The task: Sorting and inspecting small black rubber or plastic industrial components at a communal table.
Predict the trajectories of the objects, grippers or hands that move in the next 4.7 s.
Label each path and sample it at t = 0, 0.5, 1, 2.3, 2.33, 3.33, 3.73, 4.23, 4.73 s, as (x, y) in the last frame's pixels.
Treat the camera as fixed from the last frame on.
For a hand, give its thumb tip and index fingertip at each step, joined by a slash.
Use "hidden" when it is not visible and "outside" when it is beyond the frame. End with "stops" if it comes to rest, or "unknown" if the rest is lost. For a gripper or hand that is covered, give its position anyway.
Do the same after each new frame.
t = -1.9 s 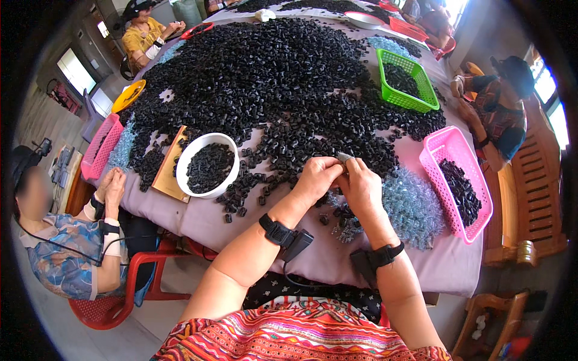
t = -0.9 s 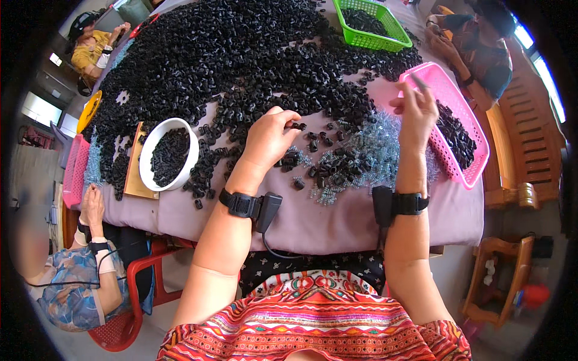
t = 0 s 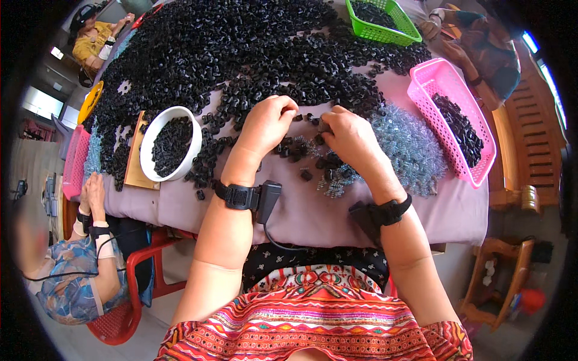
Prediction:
small black plastic clip: (297, 117) (316, 122) (317, 118) (316, 118) (316, 117) (299, 106) (296, 108) (297, 109) (308, 117)
left hand: (294, 112)/(293, 109) (311, 124)/(316, 116) (317, 122)/(319, 117) (317, 122)/(317, 114) (317, 121)/(318, 113) (299, 102)/(298, 103) (300, 108)/(296, 106) (301, 112)/(297, 108) (308, 123)/(308, 117)
right hand: (327, 135)/(325, 124) (334, 117)/(339, 110) (330, 115)/(333, 113) (325, 118)/(327, 115) (324, 117)/(326, 114) (314, 117)/(319, 112) (315, 121)/(317, 114) (318, 123)/(318, 114) (315, 114)/(316, 114)

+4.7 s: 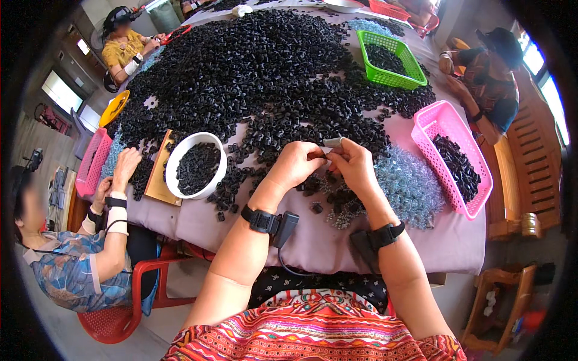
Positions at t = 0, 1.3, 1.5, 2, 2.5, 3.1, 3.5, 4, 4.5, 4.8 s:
left hand: (323, 161)/(323, 155) (330, 155)/(331, 159) (326, 149)/(329, 153) (328, 152)/(332, 154) (328, 154)/(330, 157) (327, 152)/(329, 157) (326, 150)/(328, 163) (324, 152)/(332, 157) (328, 152)/(333, 161) (329, 153)/(332, 162)
right hand: (329, 154)/(330, 153) (334, 149)/(332, 148) (328, 155)/(331, 148) (322, 165)/(332, 151) (327, 164)/(334, 154) (323, 165)/(334, 154) (323, 163)/(332, 156) (320, 165)/(327, 149) (320, 166)/(333, 156) (325, 165)/(335, 154)

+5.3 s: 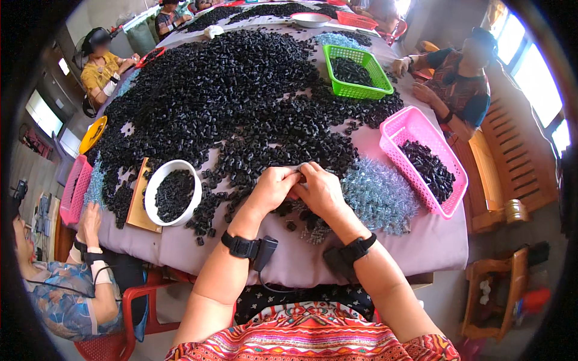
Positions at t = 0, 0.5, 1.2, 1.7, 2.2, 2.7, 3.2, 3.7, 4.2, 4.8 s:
small black plastic clip: hidden hidden hidden (284, 171) (281, 171) (285, 173) (284, 166) (289, 170) (291, 168) (299, 168)
left hand: (299, 170)/(304, 178) (301, 169)/(308, 177) (295, 175)/(296, 170) (279, 176)/(278, 168) (277, 178)/(275, 171) (280, 181)/(280, 173) (284, 171)/(280, 166) (291, 174)/(291, 167) (294, 173)/(297, 165) (298, 168)/(300, 166)
right hand: (296, 184)/(305, 173) (299, 180)/(307, 173) (376, 142)/(379, 135) (313, 192)/(313, 185) (317, 195)/(317, 187) (321, 183)/(324, 178) (325, 170)/(326, 165) (323, 183)/(322, 178) (319, 174)/(317, 168) (315, 170)/(313, 166)

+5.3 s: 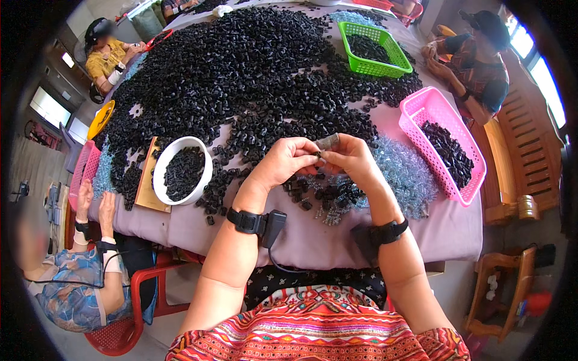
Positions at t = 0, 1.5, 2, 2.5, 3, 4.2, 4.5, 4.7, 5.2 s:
right hand: (323, 154)/(322, 149) (325, 149)/(325, 143) (321, 147)/(321, 141) (324, 142)/(323, 146) (324, 145)/(327, 144) (312, 164)/(324, 150) (313, 162)/(324, 149) stops

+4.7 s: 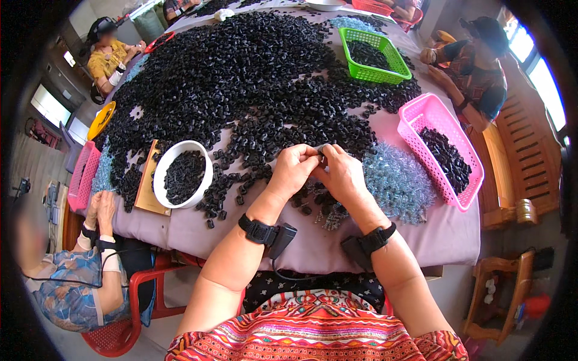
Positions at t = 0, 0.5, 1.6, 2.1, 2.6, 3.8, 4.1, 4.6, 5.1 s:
small black plastic clip: hidden hidden (300, 150) (309, 156) (307, 156) (319, 163) (323, 160) (300, 146) (301, 149)
left hand: (317, 156)/(320, 156) (317, 152)/(319, 162) (307, 154)/(305, 154) (311, 161)/(311, 154) (311, 160)/(311, 154) (317, 167)/(319, 162) (320, 165)/(323, 160) (299, 148)/(299, 147) (305, 151)/(303, 150)
right hand: (314, 168)/(324, 156) (316, 165)/(326, 157) (346, 165)/(345, 161) (344, 159)/(343, 156) (346, 167)/(347, 160) (325, 164)/(328, 158) (325, 157)/(327, 155) (318, 151)/(310, 139) (329, 159)/(333, 152)

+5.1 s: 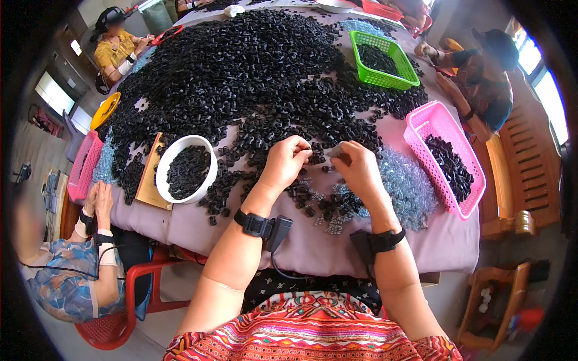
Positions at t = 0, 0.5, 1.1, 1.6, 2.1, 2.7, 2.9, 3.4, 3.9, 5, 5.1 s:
small black plastic clip: (307, 150) (309, 148) (323, 157) (325, 157) (324, 158) (323, 159) (324, 160) (324, 156) hidden hidden hidden
left hand: (310, 152)/(308, 151) (310, 149)/(311, 147) (320, 160)/(323, 158) (321, 165)/(321, 159) (323, 162)/(323, 160) (320, 157)/(322, 157) (321, 157)/(323, 156) (320, 151)/(320, 166) (312, 174)/(310, 165) (319, 162)/(322, 160) (322, 162)/(324, 160)
right hand: (335, 161)/(338, 155) (327, 163)/(332, 158) (328, 157)/(328, 154) (332, 162)/(325, 142) (330, 160)/(328, 149) (318, 168)/(328, 158) (317, 168)/(327, 157) (317, 163)/(329, 158) (410, 128)/(407, 123) (329, 163)/(335, 160) (332, 162)/(336, 161)

